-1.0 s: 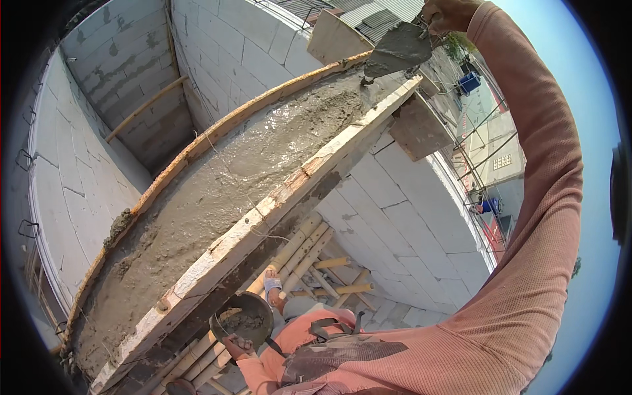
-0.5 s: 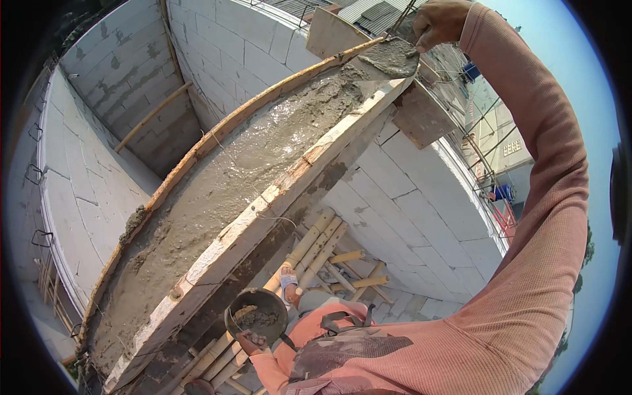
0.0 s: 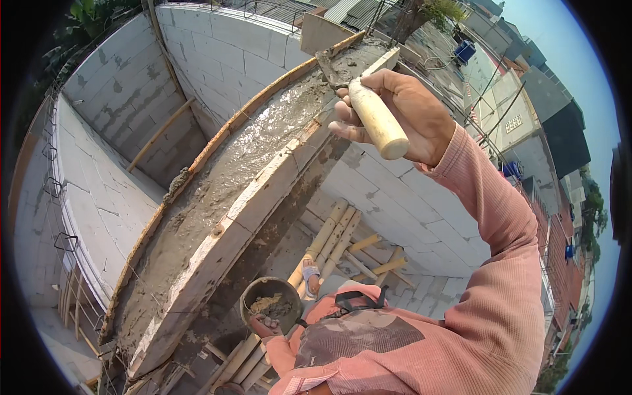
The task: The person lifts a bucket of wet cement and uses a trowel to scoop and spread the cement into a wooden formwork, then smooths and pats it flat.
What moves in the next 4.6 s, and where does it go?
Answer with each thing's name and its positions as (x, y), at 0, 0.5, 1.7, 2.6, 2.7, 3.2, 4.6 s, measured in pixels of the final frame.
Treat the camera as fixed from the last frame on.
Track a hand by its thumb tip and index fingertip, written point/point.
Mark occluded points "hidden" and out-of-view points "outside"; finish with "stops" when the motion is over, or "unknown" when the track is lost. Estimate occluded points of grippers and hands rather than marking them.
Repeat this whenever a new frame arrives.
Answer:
wooden-handled trowel: (357, 101) (274, 94) (393, 260) (329, 266) hidden hidden (248, 386)
black bucket of wet cement: (271, 306) (265, 316) (263, 312) (293, 271) (292, 274) (268, 301) (238, 379)
left hand: (251, 314)/(260, 318) (244, 321)/(251, 326) (243, 311)/(252, 317) (318, 264)/(315, 261) (324, 258)/(322, 262) (292, 295)/(288, 291) outside
right hand: (369, 82)/(354, 87) (290, 66)/(290, 75) (415, 280)/(388, 258) (328, 278)/(326, 270) (328, 281)/(323, 268) (299, 297)/(296, 288) (259, 394)/(254, 389)

